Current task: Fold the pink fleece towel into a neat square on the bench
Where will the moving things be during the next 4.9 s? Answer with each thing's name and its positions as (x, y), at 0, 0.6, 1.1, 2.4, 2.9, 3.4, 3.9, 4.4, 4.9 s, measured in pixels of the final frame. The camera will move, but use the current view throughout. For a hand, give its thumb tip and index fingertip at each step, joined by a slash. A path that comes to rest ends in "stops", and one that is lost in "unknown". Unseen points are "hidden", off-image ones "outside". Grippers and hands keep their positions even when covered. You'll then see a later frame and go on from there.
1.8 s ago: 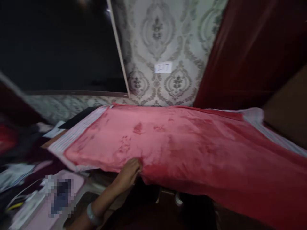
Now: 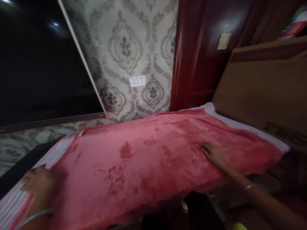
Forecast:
pink fleece towel: (156, 155) (161, 146) (159, 142) (161, 143) (159, 146) (161, 142) (161, 140) (162, 137) (165, 136)
right hand: (202, 148)/(198, 147) (208, 138)/(203, 135) (222, 119)/(222, 119) (199, 97)/(198, 96) (196, 104)/(197, 99) (212, 111)/(213, 113) (215, 112)/(215, 113) (234, 123)/(234, 125) (257, 132)/(257, 134)

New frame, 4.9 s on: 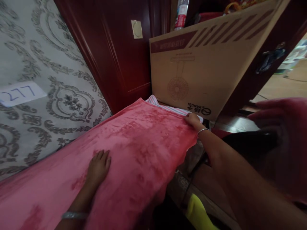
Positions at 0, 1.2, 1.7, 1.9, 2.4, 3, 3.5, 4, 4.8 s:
pink fleece towel: (106, 163) (100, 197) (106, 194) (106, 194) (109, 184) (119, 175) (114, 180) (112, 184) (116, 184)
right hand: (185, 118)/(186, 119) (166, 140)/(167, 137) unknown

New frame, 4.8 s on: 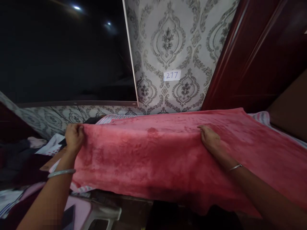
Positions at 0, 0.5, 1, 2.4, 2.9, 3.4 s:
pink fleece towel: (182, 153) (183, 158) (193, 157) (173, 149) (207, 125) (199, 102)
left hand: (83, 127)/(84, 128) (70, 131)/(73, 129) (55, 127)/(56, 123) unknown
right hand: (202, 131)/(197, 127) (210, 132)/(207, 134) (231, 127)/(224, 130) (256, 141)/(250, 139) unknown

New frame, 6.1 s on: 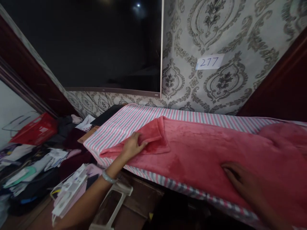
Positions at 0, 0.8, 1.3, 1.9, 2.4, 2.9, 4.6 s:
pink fleece towel: (213, 157) (216, 155) (218, 157) (216, 155) (211, 155) (205, 155) (236, 135)
left hand: (147, 143)/(145, 137) (158, 146)/(160, 146) (161, 151)/(161, 147) (129, 109)/(131, 109) (127, 104)/(125, 106) (124, 99)/(122, 101) (102, 85)/(101, 91)
right hand: (225, 168)/(221, 167) (226, 167)/(221, 166) (226, 167)/(220, 166) (225, 168)/(220, 166) (206, 130)/(202, 127) (194, 120)/(193, 121) (275, 98)/(273, 97)

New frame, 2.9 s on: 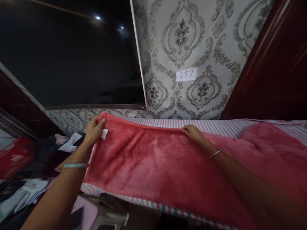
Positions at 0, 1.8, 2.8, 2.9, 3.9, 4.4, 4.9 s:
pink fleece towel: (197, 169) (214, 150) (185, 155) (184, 154) (184, 148) (181, 148) (182, 150)
left hand: (106, 118)/(104, 121) (76, 110)/(74, 116) (94, 115)/(94, 116) (101, 118)/(102, 118) (116, 127)/(115, 129) (112, 133)/(111, 134) (111, 128)/(107, 125)
right hand: (183, 130)/(182, 131) (244, 110)/(243, 107) (182, 118)/(186, 119) (179, 122)/(182, 122) (176, 125)/(179, 126) (174, 124)/(178, 126) (170, 124)/(172, 127)

